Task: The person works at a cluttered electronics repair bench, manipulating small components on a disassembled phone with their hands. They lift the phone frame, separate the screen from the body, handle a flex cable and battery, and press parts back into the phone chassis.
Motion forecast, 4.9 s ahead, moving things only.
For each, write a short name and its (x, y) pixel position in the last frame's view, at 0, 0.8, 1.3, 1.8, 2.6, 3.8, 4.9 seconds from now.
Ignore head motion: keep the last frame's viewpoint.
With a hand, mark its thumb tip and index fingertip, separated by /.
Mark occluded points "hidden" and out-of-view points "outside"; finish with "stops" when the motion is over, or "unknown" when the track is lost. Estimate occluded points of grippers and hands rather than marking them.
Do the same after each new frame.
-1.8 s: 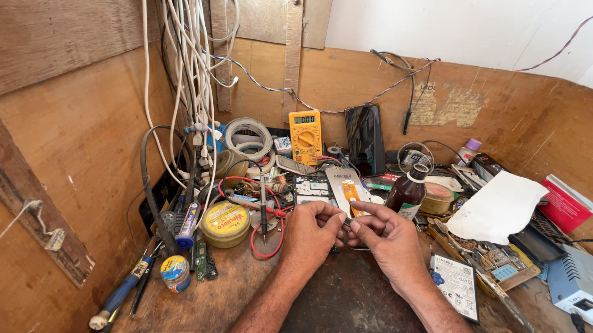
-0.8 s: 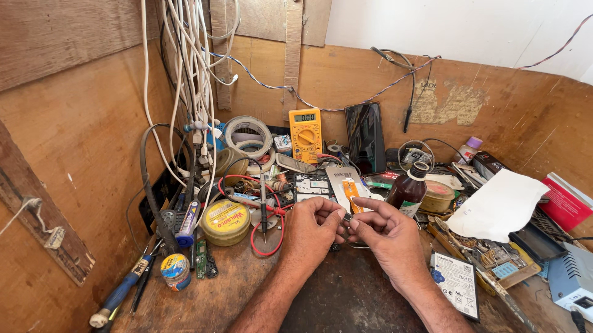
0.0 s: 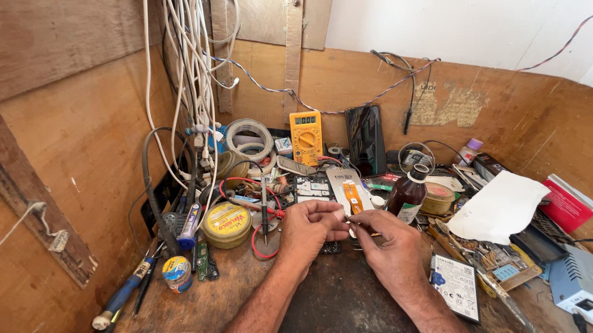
small silver metal component: (347, 220) (349, 226) (348, 258) (339, 255) stops
black plastic phone speaker cover: hidden hidden (323, 226) (323, 226) (320, 222) (330, 213) (355, 217)
left hand: (338, 213)/(340, 208) (342, 220)/(339, 206) (304, 197)/(302, 190) (301, 204)/(301, 195) (327, 231)/(311, 198) (319, 203)/(322, 188) (312, 212)/(282, 197)
right hand: (356, 227)/(354, 218) (356, 234)/(360, 209) (360, 250)/(363, 216) (379, 232)/(377, 222) (374, 232)/(376, 214) (350, 238)/(357, 213) (361, 226)/(365, 220)

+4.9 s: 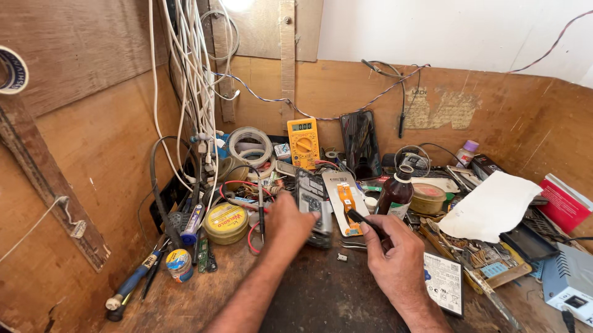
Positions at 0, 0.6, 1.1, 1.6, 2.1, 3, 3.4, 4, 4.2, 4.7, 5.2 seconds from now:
disassembled phone chassis: (313, 208) (310, 196) (301, 185) (306, 184) stops
black plastic phone speaker cover: (358, 218) (363, 215) (341, 191) (348, 199) (321, 217) (317, 222) (318, 215) (320, 218) (319, 220) (315, 217) (321, 220)
left hand: (318, 215)/(288, 200) (307, 198)/(314, 193) (297, 195)/(309, 186) (301, 193)/(314, 189) (302, 195)/(315, 186) (313, 208)/(319, 192) (307, 205)/(312, 185) (313, 212)/(315, 190) (311, 212)/(314, 194) (302, 197)/(315, 196) (310, 215)/(315, 199)
right hand: (364, 227)/(367, 221) (362, 227)/(368, 212) (334, 198)/(336, 185) (344, 203)/(337, 201) (332, 218)/(333, 212) (323, 218)/(335, 211) (329, 212)/(335, 210) (333, 214)/(333, 218) (332, 214)/(331, 218) (334, 213)/(332, 215) (337, 211)/(331, 216)

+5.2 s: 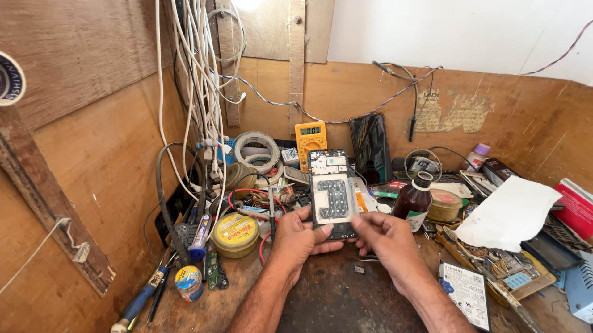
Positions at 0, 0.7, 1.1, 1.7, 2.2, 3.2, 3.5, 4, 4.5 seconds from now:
disassembled phone chassis: (332, 195) (315, 188) (313, 194) (318, 211) (311, 207) (310, 203) (323, 205) (324, 194) (329, 207)
black plastic phone speaker cover: (340, 231) hidden hidden hidden hidden hidden hidden (343, 229) (342, 243)
left hand: (329, 227)/(332, 209) (335, 202)/(319, 182) (311, 195)/(322, 194) (313, 207)/(321, 204) (310, 209)/(311, 197) (299, 197)/(307, 185) (303, 190)/(331, 192) (320, 208)/(321, 192) (325, 216)/(328, 200)
right hand: (357, 222)/(350, 227) (336, 238)/(343, 224) (423, 197)/(458, 191) (399, 217)/(438, 195) (416, 204)/(421, 204) (360, 228)/(369, 218) (338, 246)/(343, 223) (352, 230)/(365, 208) (333, 260)/(338, 237)

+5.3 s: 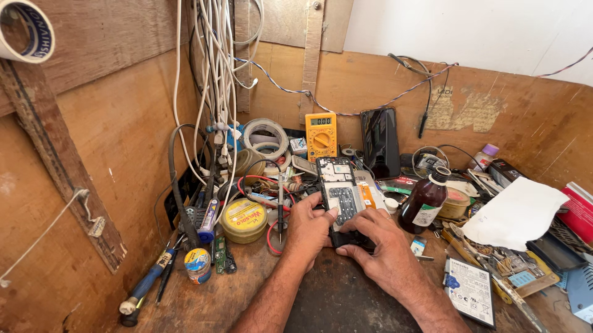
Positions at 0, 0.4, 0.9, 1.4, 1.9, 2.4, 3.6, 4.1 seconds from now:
disassembled phone chassis: (342, 201) (340, 200) (342, 202) (343, 201) (341, 201) (341, 199) (324, 189) (330, 182)
black plastic phone speaker cover: (348, 238) (350, 242) (349, 239) (348, 238) (346, 239) (348, 236) (347, 223) (361, 214)
metal tweezers: (425, 258) (425, 258) (425, 258) (425, 258) (425, 258) (425, 258) (405, 222) (390, 224)
left hand: (335, 210)/(339, 195) (335, 210)/(338, 196) (335, 211)/(338, 195) (336, 211)/(338, 194) (335, 211)/(339, 199) (334, 209)/(337, 197) (326, 202)/(327, 191) (333, 202)/(333, 189)
right hand: (338, 254)/(343, 231) (330, 257)/(344, 243) (337, 252)/(343, 231) (335, 253)/(342, 232) (328, 255)/(337, 226) (344, 236)/(354, 220) (402, 223)/(406, 220) (369, 218)/(370, 226)

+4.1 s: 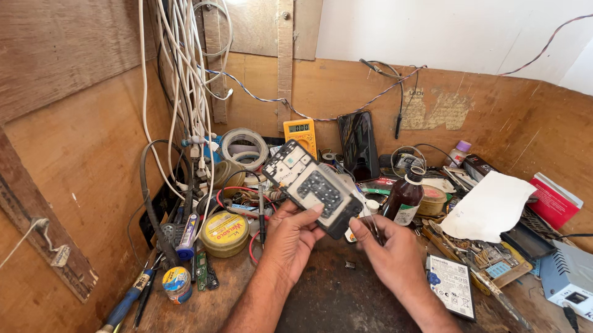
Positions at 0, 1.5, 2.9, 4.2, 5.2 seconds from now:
disassembled phone chassis: (313, 189) (316, 220) (317, 234) (321, 237) (324, 236)
black plastic phone speaker cover: (346, 218) (336, 214) (335, 222) (333, 221) (331, 215)
metal tweezers: (374, 227) (374, 210) (367, 226) hidden (346, 230)
left hand: (317, 208)/(317, 195) (335, 250)/(314, 201) (340, 256)/(311, 211) (340, 256)/(314, 214) (336, 250)/(314, 214)
right hand: (354, 222)/(356, 230) (382, 212)/(369, 213) (345, 219)/(348, 218) (338, 221)/(348, 227) (336, 224)/(349, 226)

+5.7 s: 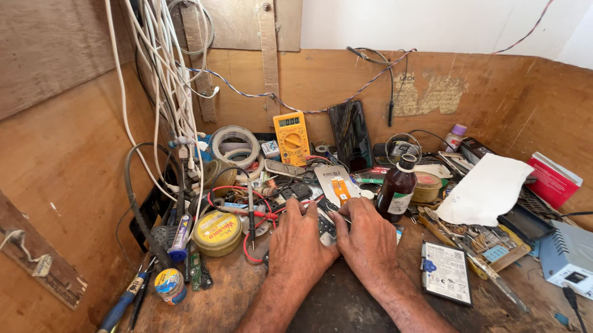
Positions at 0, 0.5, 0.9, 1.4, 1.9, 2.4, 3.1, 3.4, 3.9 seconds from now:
disassembled phone chassis: (322, 227) (317, 229) (315, 230) (306, 217) (293, 201) (293, 201) (288, 200) (289, 197) (308, 206)
metal tweezers: (343, 217) (343, 218) (355, 215) (355, 216) (314, 237) (338, 220) (347, 230) stops
left hand: (338, 237)/(311, 206) (342, 243)/(312, 206) (340, 248)/(309, 213) (327, 233)/(299, 186) (314, 213)/(275, 165) (313, 213)/(273, 167) (307, 214)/(272, 177) (308, 213)/(306, 206) (323, 222)/(292, 171)
right hand: (334, 215)/(347, 214) (335, 218)/(346, 213) (345, 209)/(357, 207) (348, 214)/(362, 214) (316, 242)/(323, 232) (334, 223)/(345, 217) (340, 232)/(357, 234) (337, 232)/(355, 234) (345, 231)/(363, 229)

